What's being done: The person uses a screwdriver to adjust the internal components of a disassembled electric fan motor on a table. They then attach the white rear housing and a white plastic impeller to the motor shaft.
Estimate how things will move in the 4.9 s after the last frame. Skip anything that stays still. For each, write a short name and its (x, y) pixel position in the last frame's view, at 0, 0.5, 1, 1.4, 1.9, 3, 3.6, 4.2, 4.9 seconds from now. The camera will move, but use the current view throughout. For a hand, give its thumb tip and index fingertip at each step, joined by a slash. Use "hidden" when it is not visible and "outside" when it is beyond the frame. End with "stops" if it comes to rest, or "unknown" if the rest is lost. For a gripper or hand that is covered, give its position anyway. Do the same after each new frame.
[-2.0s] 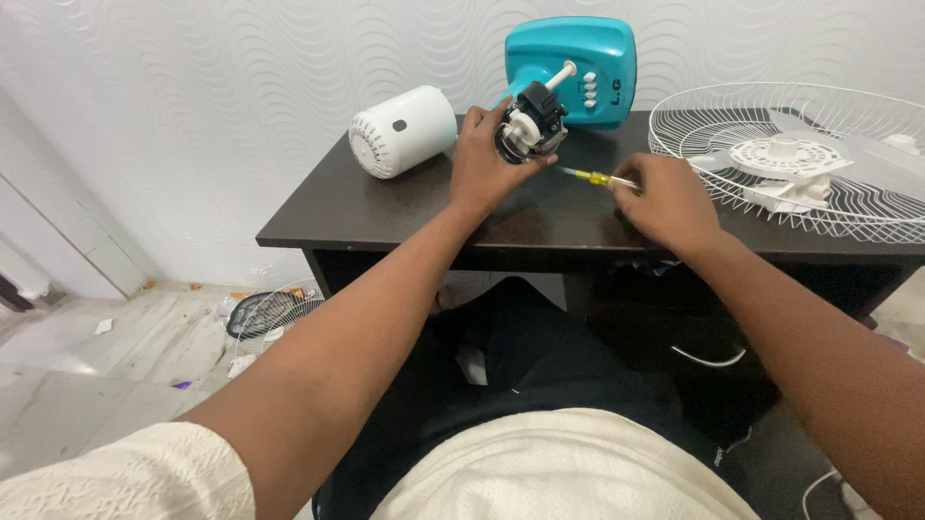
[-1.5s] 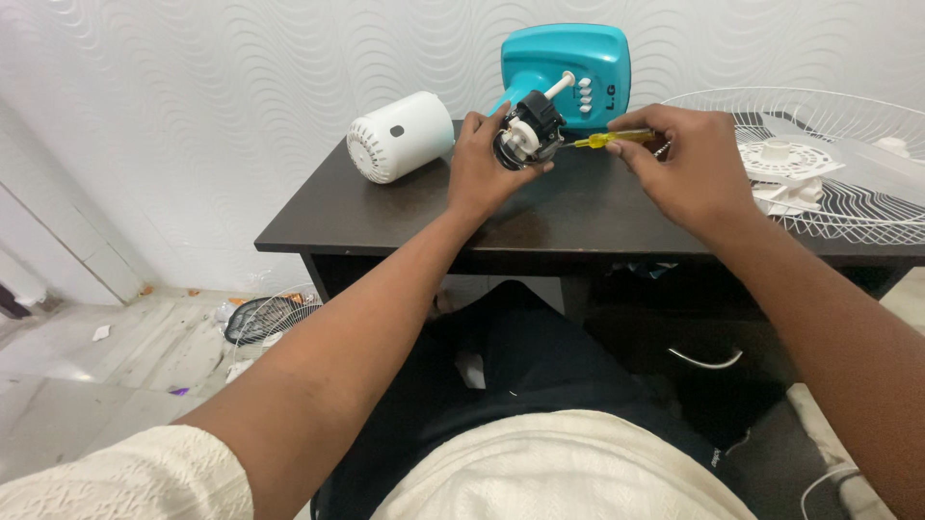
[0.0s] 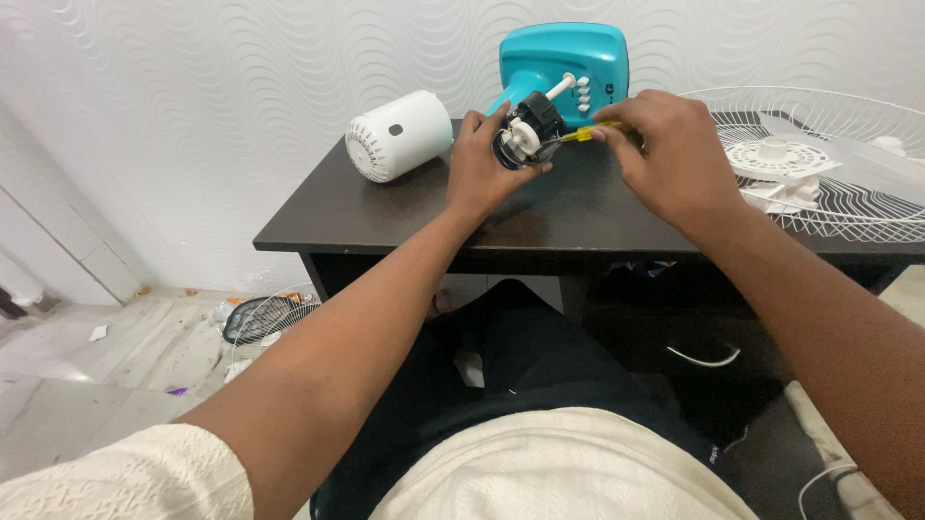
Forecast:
right hand: (597, 134)/(598, 121) (598, 138)/(598, 120) (597, 136)/(599, 122) (598, 135)/(598, 123) (590, 145)/(606, 129) (594, 141)/(617, 121) stops

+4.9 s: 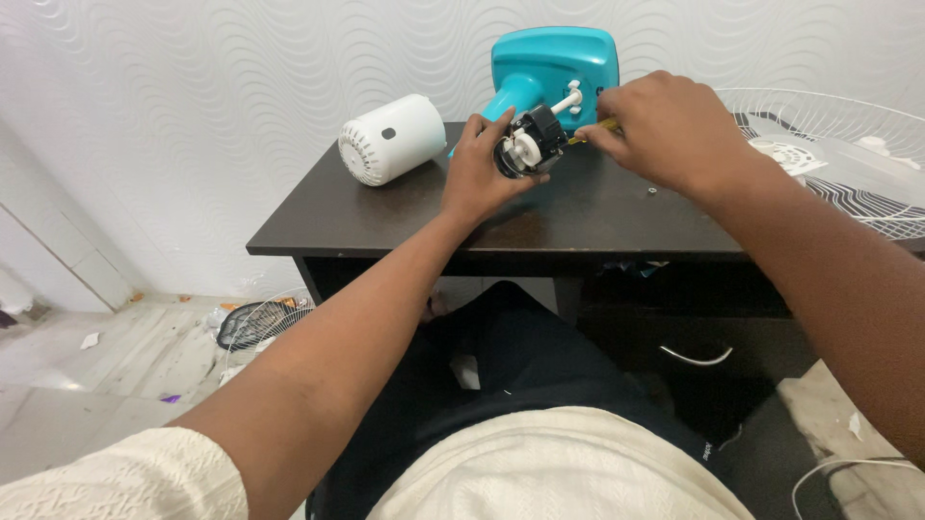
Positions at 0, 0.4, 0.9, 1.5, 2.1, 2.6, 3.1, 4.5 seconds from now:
electric fan motor: (530, 143) (532, 143) (531, 141) (532, 140) (532, 140) (535, 142) (544, 150) (549, 155)
yellow screwdriver: (597, 129) (599, 124) (595, 132) (595, 130) (588, 134) (592, 132) (593, 150) (600, 195)
left hand: (545, 183)/(511, 107) (545, 181)/(510, 108) (543, 182)/(510, 108) (546, 181)/(512, 107) (548, 180)/(512, 107) (549, 183)/(515, 107) (548, 190)/(529, 121) (552, 195)/(535, 120)
right hand: (590, 138)/(613, 122) (586, 137)/(613, 121) (588, 142)/(608, 125) (591, 144)/(602, 121) (586, 139)/(613, 127) (589, 145)/(609, 126) (591, 157)/(607, 146) (604, 187)/(599, 206)

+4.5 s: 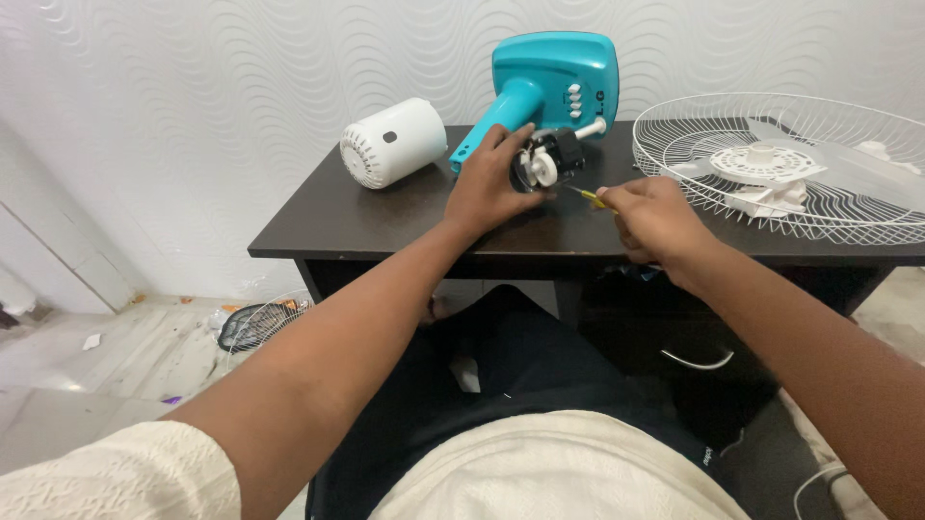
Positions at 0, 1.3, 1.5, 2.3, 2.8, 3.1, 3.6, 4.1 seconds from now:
electric fan motor: (546, 159) (542, 159) (553, 173) (555, 176) (563, 175) (561, 179) (551, 162) (523, 135)
yellow screwdriver: (597, 199) (583, 177) (582, 197) (578, 217) (588, 215) (602, 212) (605, 197) (607, 165)
left hand: (549, 199)/(533, 125) (550, 198)/(532, 119) (548, 210)/(545, 136) (547, 207)/(547, 138) (550, 208)/(555, 139) (565, 224)/(557, 145) (564, 195)/(534, 131) (533, 148)/(506, 99)
right hand: (601, 191)/(596, 210) (574, 185)/(580, 177) (578, 211)/(599, 208) (578, 210)/(579, 224) (593, 210)/(583, 225) (589, 214)/(588, 217) (594, 200)/(604, 191) (594, 169)/(595, 156)

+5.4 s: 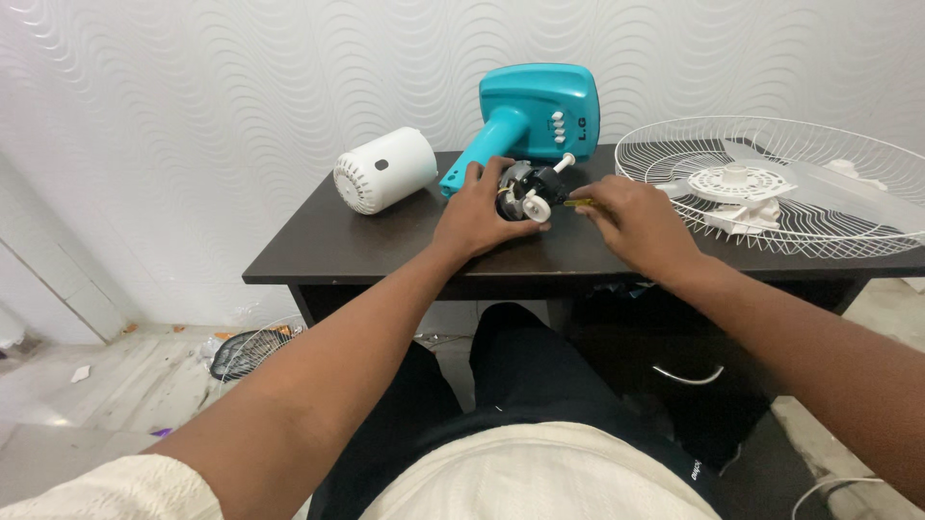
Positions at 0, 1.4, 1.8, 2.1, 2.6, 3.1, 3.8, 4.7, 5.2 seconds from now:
electric fan motor: (530, 192) (531, 195) (517, 169) (503, 160) (510, 167) (511, 171) (541, 202) (532, 202) (514, 173)
yellow screwdriver: (580, 204) (606, 211) (607, 196) (579, 168) (563, 173) (567, 184) (574, 234) (614, 222) (614, 216)
left hand: (543, 231)/(510, 162) (538, 229)/(514, 170) (537, 202)/(506, 160) (526, 186)/(495, 154) (533, 197)/(499, 159) (536, 202)/(502, 162) (543, 237)/(529, 172) (539, 236)/(523, 172) (525, 192)/(515, 166)
right hand: (581, 214)/(577, 198) (580, 213)/(585, 214) (595, 196)/(599, 196) (564, 180)/(560, 165) (554, 183)/(554, 173) (553, 193)/(555, 182) (575, 244)/(575, 235) (604, 233)/(614, 223) (542, 236)/(566, 165)

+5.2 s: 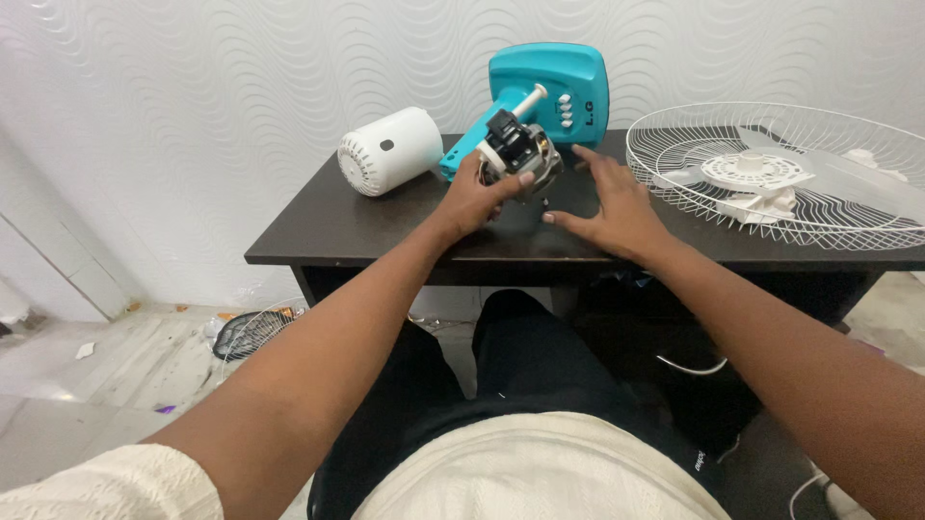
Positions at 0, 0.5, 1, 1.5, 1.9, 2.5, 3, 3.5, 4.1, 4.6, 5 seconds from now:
electric fan motor: (522, 156) (521, 157) (522, 157) (526, 155) (530, 156) (551, 142) (559, 133) (538, 143) (531, 151) (532, 163) (527, 171)
left hand: (533, 176)/(524, 150) (520, 165)/(521, 171) (501, 137)/(520, 168) (529, 189)/(523, 151) (525, 176)/(521, 164) (503, 145)/(525, 166) (519, 158)/(524, 149) (540, 162)/(538, 155) (541, 176)/(528, 149) (537, 165)/(530, 148) (528, 159)/(526, 156)
right hand: (550, 222)/(576, 149) (523, 196)/(537, 140) (519, 201)/(533, 150) (525, 198)/(564, 125) (526, 203)/(556, 120) (569, 147)/(555, 146) (544, 168)/(589, 113) (538, 186)/(572, 113) (531, 196)/(566, 121) (531, 205)/(556, 141) (539, 204)/(546, 143)

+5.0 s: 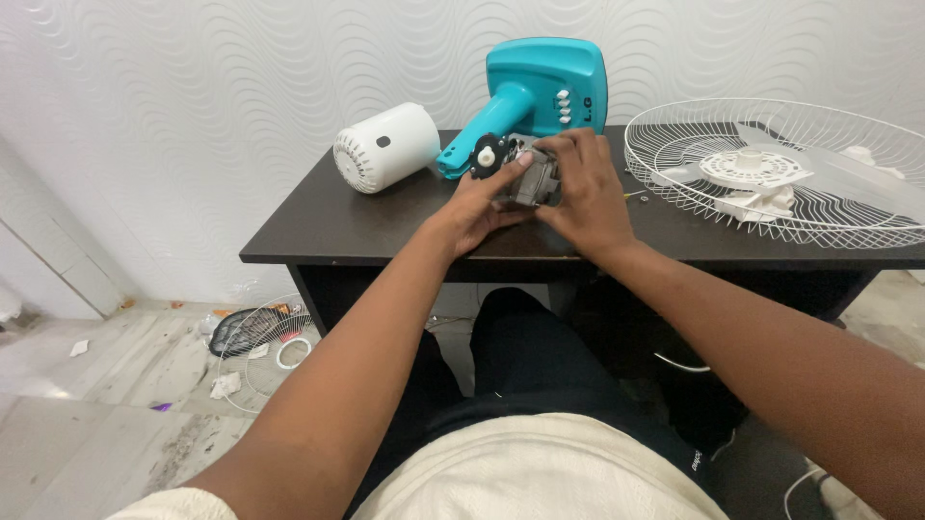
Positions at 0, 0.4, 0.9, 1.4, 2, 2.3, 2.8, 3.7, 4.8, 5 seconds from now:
electric fan motor: (525, 170) (520, 169) (525, 167) (531, 164) (530, 166) (532, 169) (550, 153) (529, 163) (504, 149) (498, 145)
round white perforated motor cover: (750, 168) (750, 168) (750, 168) (750, 168) (750, 168) (750, 168) (750, 168) (750, 168) (737, 162) (740, 103)
left hand: (525, 159)/(523, 154) (517, 172)/(515, 154) (524, 195)/(514, 146) (506, 198)/(515, 169) (479, 106)/(477, 98) (546, 150)/(530, 141) (473, 138)/(457, 115) (525, 171)/(513, 149) (487, 135)/(492, 143) (474, 132)/(488, 141)
right hand: (537, 204)/(544, 142) (537, 206)/(542, 134) (521, 220)/(539, 134) (518, 209)/(573, 122) (532, 209)/(564, 129) (524, 213)/(554, 137) (531, 193)/(580, 129) (519, 206)/(557, 135) (701, 182)/(747, 146) (707, 130)/(762, 101)

